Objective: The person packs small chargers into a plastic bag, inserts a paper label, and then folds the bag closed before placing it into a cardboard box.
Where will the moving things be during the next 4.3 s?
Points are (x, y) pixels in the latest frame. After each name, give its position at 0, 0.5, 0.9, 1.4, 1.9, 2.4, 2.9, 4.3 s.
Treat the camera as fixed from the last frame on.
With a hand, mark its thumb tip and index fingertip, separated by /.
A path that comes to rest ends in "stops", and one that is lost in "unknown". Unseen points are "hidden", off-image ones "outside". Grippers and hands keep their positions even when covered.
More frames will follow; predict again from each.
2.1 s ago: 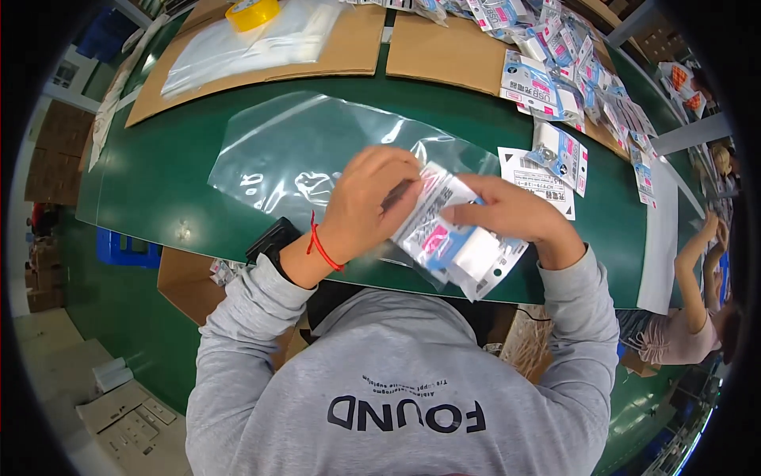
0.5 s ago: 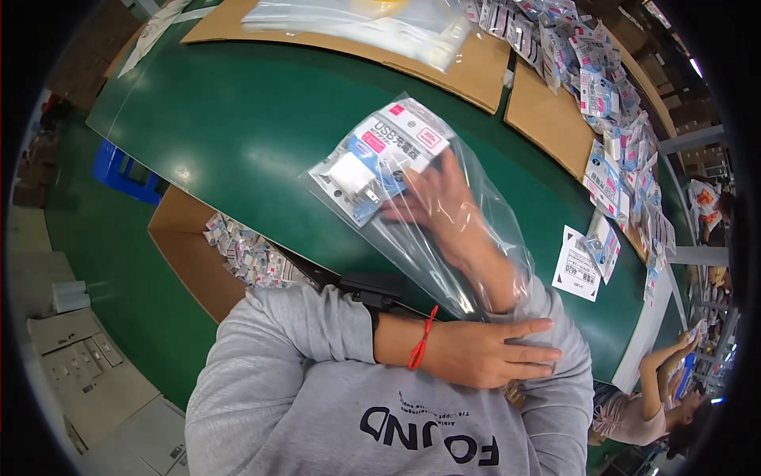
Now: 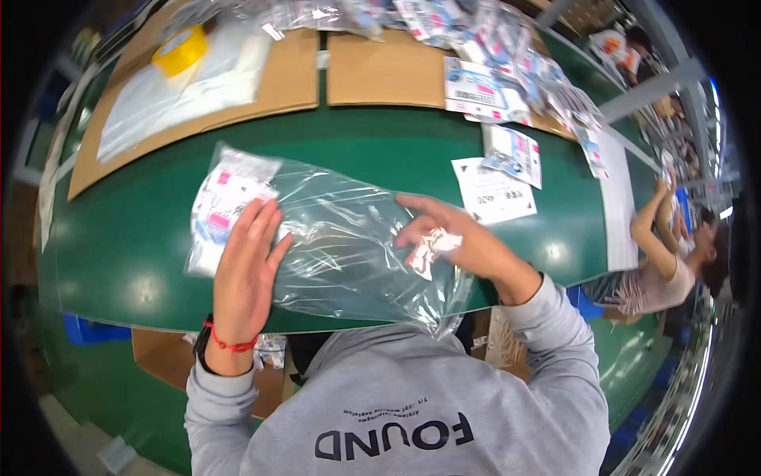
clear plastic bag: (333, 238) (382, 249) (382, 249) (382, 249) (382, 249) (382, 249) (382, 249) (301, 241)
bunch of packaged USB chargers: (479, 89) (479, 70) (324, 151) (339, 191) (397, 219) (435, 223) (539, 210) (343, 250)
left hand: (249, 223)/(264, 199) (360, 228)/(345, 174) (307, 163)/(305, 133) (329, 165)/(363, 150) (379, 211)/(359, 164) (418, 223)/(407, 186) (436, 261)/(423, 244) (452, 303)/(454, 292)
right hand: (416, 242)/(398, 208) (487, 77)/(486, 72) (432, 151)/(447, 101) (467, 83)/(455, 68) (445, 207)/(437, 122) (471, 208)/(455, 149) (562, 187)/(553, 157) (344, 222)/(323, 193)

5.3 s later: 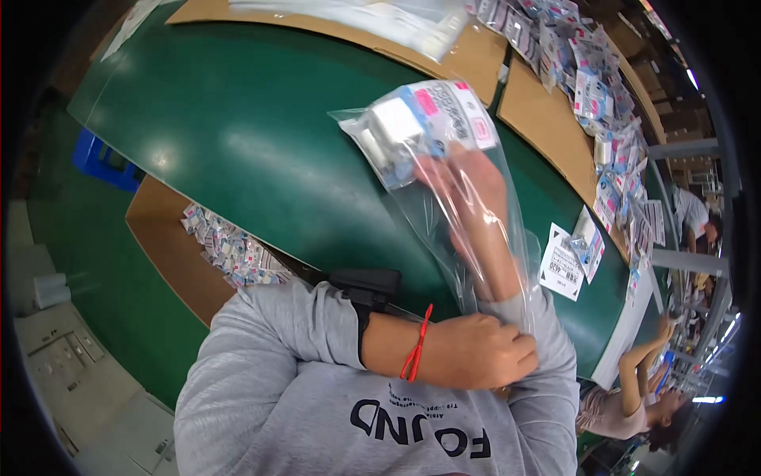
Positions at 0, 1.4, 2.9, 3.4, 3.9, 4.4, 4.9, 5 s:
clear plastic bag: (449, 196) (480, 266) stops
bunch of packaged USB chargers: (426, 129) (404, 130) stops
bunch of packaged USB chargers: (587, 243) (580, 210) (565, 219) (502, 196) (522, 203) (529, 217) (538, 221) (540, 225)
left hand: (500, 360)/(508, 351) (545, 242)/(543, 213) (537, 224)/(539, 184) (491, 166)/(495, 138) (507, 177)/(498, 124) (515, 178)/(515, 135) (539, 201)/(534, 149) (544, 211)/(534, 149)
right hand: (448, 143)/(430, 142) (551, 244)/(582, 209) (580, 225)/(585, 192) (558, 223)/(571, 192) (571, 176)/(571, 169) (554, 139)/(561, 127) (490, 276)/(497, 246) (494, 289)/(516, 254)

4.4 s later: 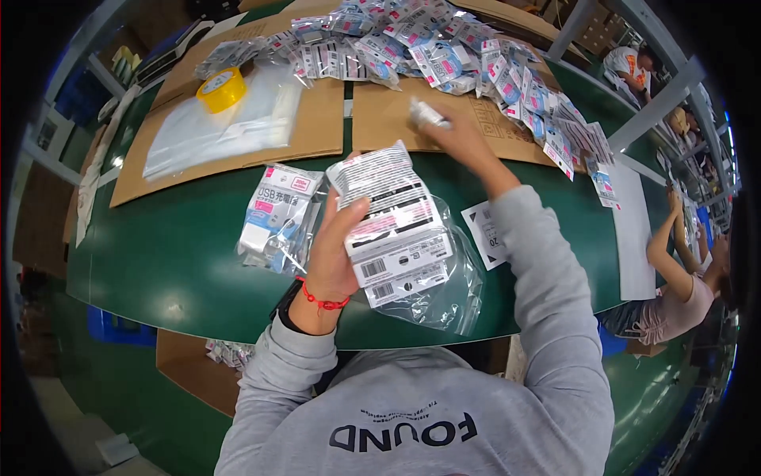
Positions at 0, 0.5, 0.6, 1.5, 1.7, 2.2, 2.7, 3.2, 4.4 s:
clear plastic bag: (410, 292) (410, 292) (410, 292) (357, 239) (360, 244) (369, 250) (355, 250) (346, 256) (386, 268)
bunch of packaged USB chargers: (390, 224) (379, 228) (373, 233) (507, 297) (499, 298) (482, 276) (434, 274) (394, 255) (327, 244)
left hand: (358, 201)/(357, 160) (371, 210)/(368, 162) (375, 216)/(364, 164) (434, 290)/(427, 285) (425, 297)/(420, 294) (433, 303)/(429, 303) (445, 359)/(442, 349) (468, 329)/(482, 337) (406, 356)/(428, 336)
right hand: (422, 125)/(430, 107) (408, 287)/(374, 265) (405, 299)/(378, 266) (524, 281)/(505, 244) (499, 295)/(473, 253) (476, 266)/(459, 242) (437, 255)/(425, 230) (399, 239)/(396, 221) (574, 140)/(591, 117)

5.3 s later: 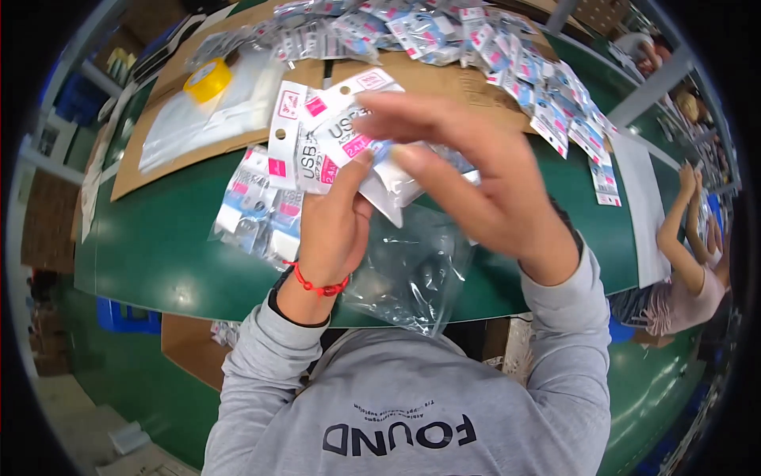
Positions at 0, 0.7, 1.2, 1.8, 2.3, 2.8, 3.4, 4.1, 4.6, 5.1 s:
clear plastic bag: (357, 250) (357, 250) (357, 250) (357, 250) (343, 234) (337, 234) (332, 235) (336, 231) (353, 243) (355, 240)
bunch of packaged USB chargers: (351, 140) (398, 201) (418, 202) (528, 217) (484, 286) (448, 264) (342, 238) (317, 225) (328, 225) (323, 222)
left hand: (367, 170)/(355, 137) (371, 211)/(358, 171) (387, 216)/(372, 184) (398, 266)/(385, 250) (413, 275)/(410, 269) (425, 280)/(422, 278) (443, 322)/(461, 292) (443, 326)/(450, 295) (343, 252)/(323, 195) (351, 238)/(335, 184)
right hand: (406, 176)/(376, 125) (433, 160)/(422, 114) (434, 197)/(438, 134) (550, 198)/(543, 173) (481, 263)/(465, 236) (433, 251)/(416, 233) (366, 221)/(371, 190) (348, 230)/(339, 231) (504, 351)/(466, 339) (515, 210)/(518, 197)

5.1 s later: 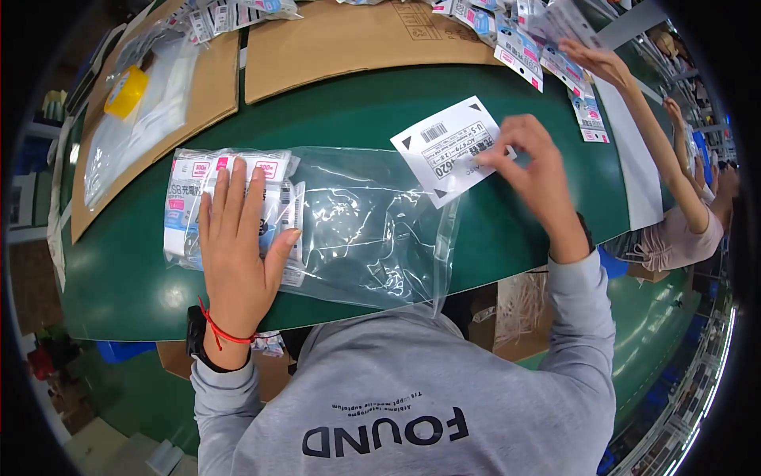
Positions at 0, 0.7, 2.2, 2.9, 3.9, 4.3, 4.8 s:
clear plastic bag: (312, 226) (312, 226) (312, 226) (306, 219) (303, 216) (301, 204) (311, 188)
bunch of packaged USB chargers: (187, 208) (187, 208) (187, 208) (187, 191) (187, 204) (197, 198) hidden
bunch of packaged USB chargers: (264, 214) (264, 214) (264, 214) (249, 213) (240, 216) (252, 211) (278, 227)
white paper barcode label: (452, 150) (439, 144) (322, 170) (497, 248) (306, 213) (264, 229) (222, 205)
left hand: (291, 228)/(259, 172) (290, 231)/(260, 178) (295, 226)/(325, 197) (176, 227)/(186, 208) (184, 253)/(189, 234) (170, 238)/(154, 218) (176, 205)/(182, 188)
right hand: (486, 156)/(488, 141) (466, 154)/(462, 135) (427, 107)/(418, 81) (555, 223)/(562, 232) (375, 215)/(366, 203) (355, 224)/(352, 221) (297, 205)/(299, 204)

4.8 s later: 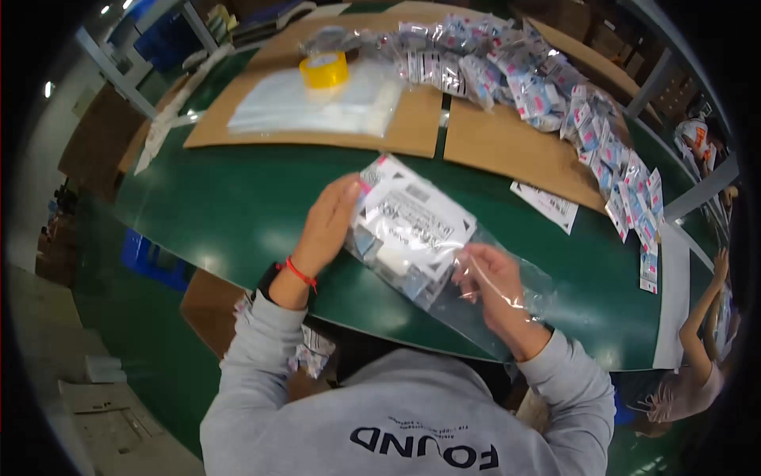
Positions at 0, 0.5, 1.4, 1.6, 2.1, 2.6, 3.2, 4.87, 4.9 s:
clear plastic bag: (442, 250) (444, 256) (446, 264) (446, 261) (449, 264) (456, 284) (462, 283) (438, 286) (436, 285)
bunch of packaged USB chargers: (410, 264) (423, 274) (425, 272) (425, 271) (432, 266) (436, 253) (436, 253) (423, 270) (421, 269)
white paper barcode label: (414, 220) (407, 216) (413, 215) (410, 212) (420, 213) (428, 225) (428, 225) (408, 220) (408, 220)
left hand: (354, 193)/(356, 184) (370, 195)/(369, 179) (361, 183)/(370, 171) (364, 189)/(371, 172) (375, 201)/(373, 175) (477, 376)/(480, 375) (485, 375)/(488, 376) (398, 332)/(405, 315) (402, 332)/(411, 314)
right hand: (460, 254)/(455, 255) (445, 252)/(441, 251) (457, 303)/(443, 251) (458, 294)/(439, 244) (469, 299)/(457, 258) (515, 381)/(517, 370) (591, 351)/(590, 338) (504, 280)/(490, 249) (498, 284)/(481, 256)

